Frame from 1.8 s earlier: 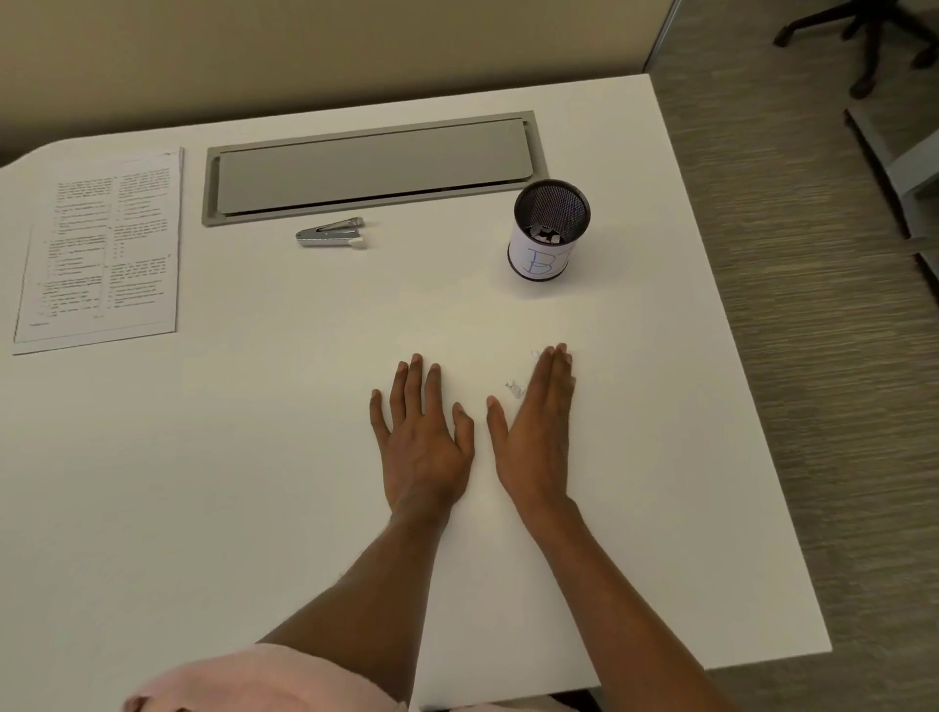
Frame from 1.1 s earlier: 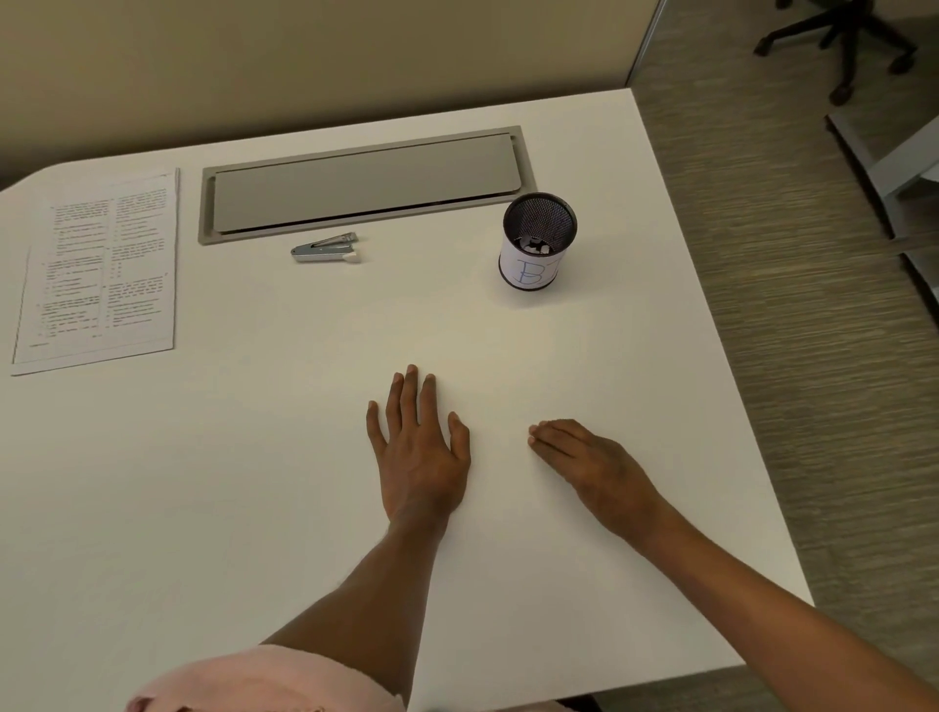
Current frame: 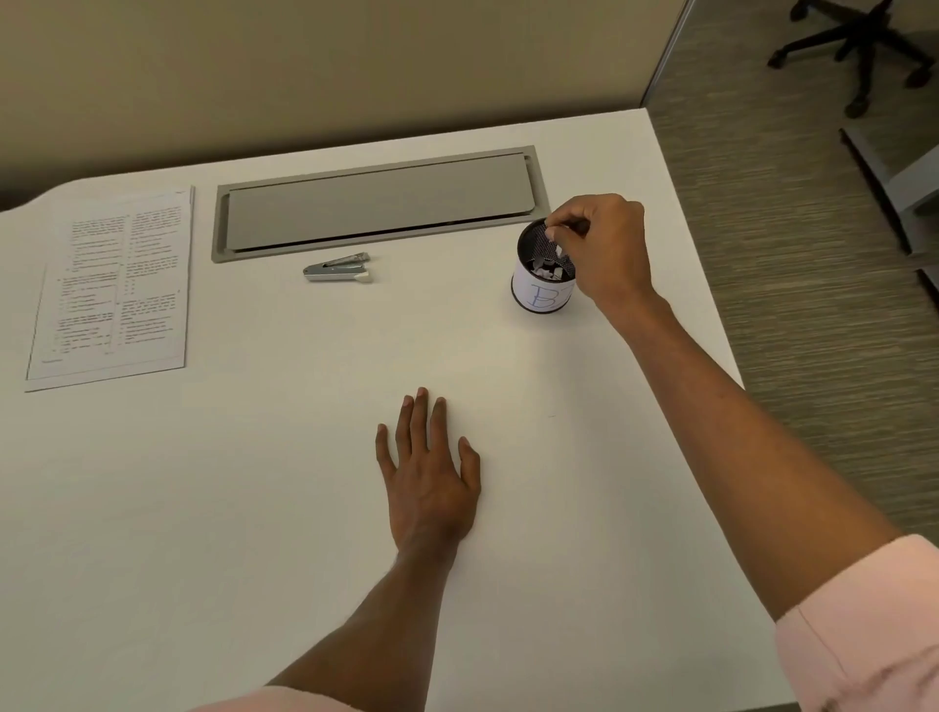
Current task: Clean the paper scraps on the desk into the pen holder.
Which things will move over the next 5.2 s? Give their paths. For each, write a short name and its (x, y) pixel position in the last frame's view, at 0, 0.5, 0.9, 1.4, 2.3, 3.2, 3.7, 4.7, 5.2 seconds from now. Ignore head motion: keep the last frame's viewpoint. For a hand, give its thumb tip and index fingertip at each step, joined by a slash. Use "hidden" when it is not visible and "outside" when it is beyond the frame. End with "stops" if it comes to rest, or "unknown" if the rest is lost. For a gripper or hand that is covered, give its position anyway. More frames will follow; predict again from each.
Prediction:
left hand: (457, 440)/(432, 400) (457, 439)/(432, 401) (452, 437)/(425, 399) (457, 441)/(432, 401) (457, 440)/(431, 399) (458, 440)/(432, 400) (457, 441)/(432, 400) (458, 443)/(435, 402) (534, 424)/(530, 408)
right hand: (556, 230)/(550, 222) (575, 254)/(568, 249) (553, 416)/(551, 411) (583, 431)/(573, 428) (556, 409)/(544, 406) (554, 399)/(563, 409) (556, 394)/(547, 395) (557, 403)/(541, 403) (585, 417)/(583, 413)

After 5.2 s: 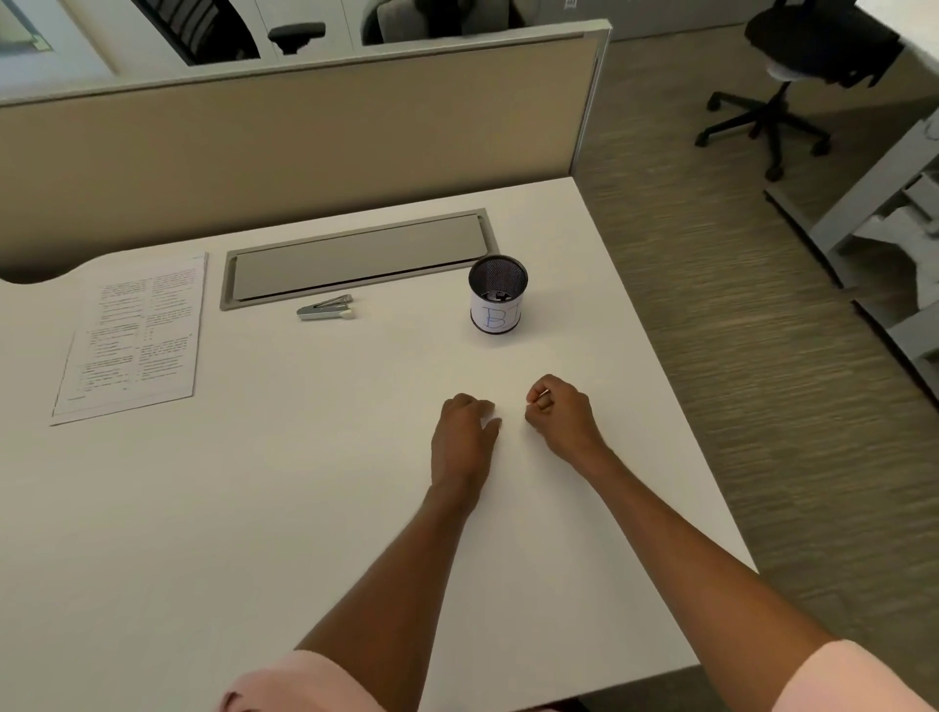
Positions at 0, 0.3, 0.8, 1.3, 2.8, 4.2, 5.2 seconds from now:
left hand: (492, 421)/(490, 409) (485, 416)/(481, 430) (485, 404)/(481, 408) (488, 410)/(488, 411) (463, 396)/(468, 398) stops
right hand: (536, 414)/(534, 410) (536, 416)/(533, 412) (528, 415)/(528, 411) (528, 414)/(527, 413) (501, 401)/(510, 408) (510, 398)/(503, 400) (517, 397)/(507, 401)

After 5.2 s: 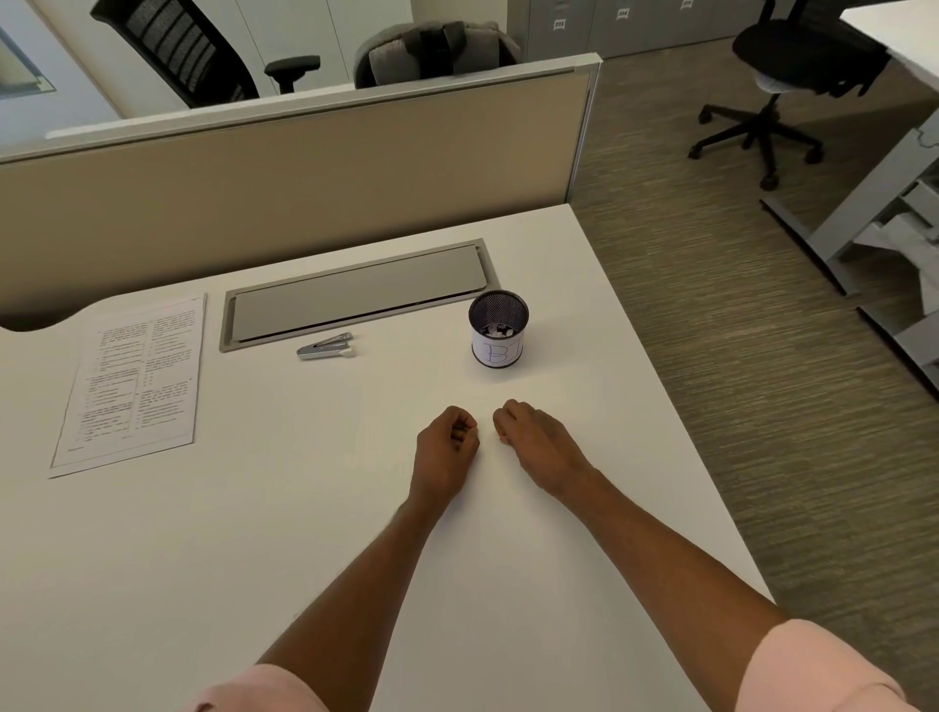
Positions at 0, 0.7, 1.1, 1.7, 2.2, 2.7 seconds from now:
left hand: (467, 435)/(471, 433) (489, 443)/(494, 445) (515, 442)/(520, 442) (505, 450)/(510, 451) (502, 443)/(506, 447) (464, 465)/(468, 471)
right hand: (522, 435)/(512, 440) (600, 415)/(648, 390) (638, 404)/(652, 414) (677, 400)/(673, 402) (522, 305)/(516, 304) (517, 298)/(503, 301)

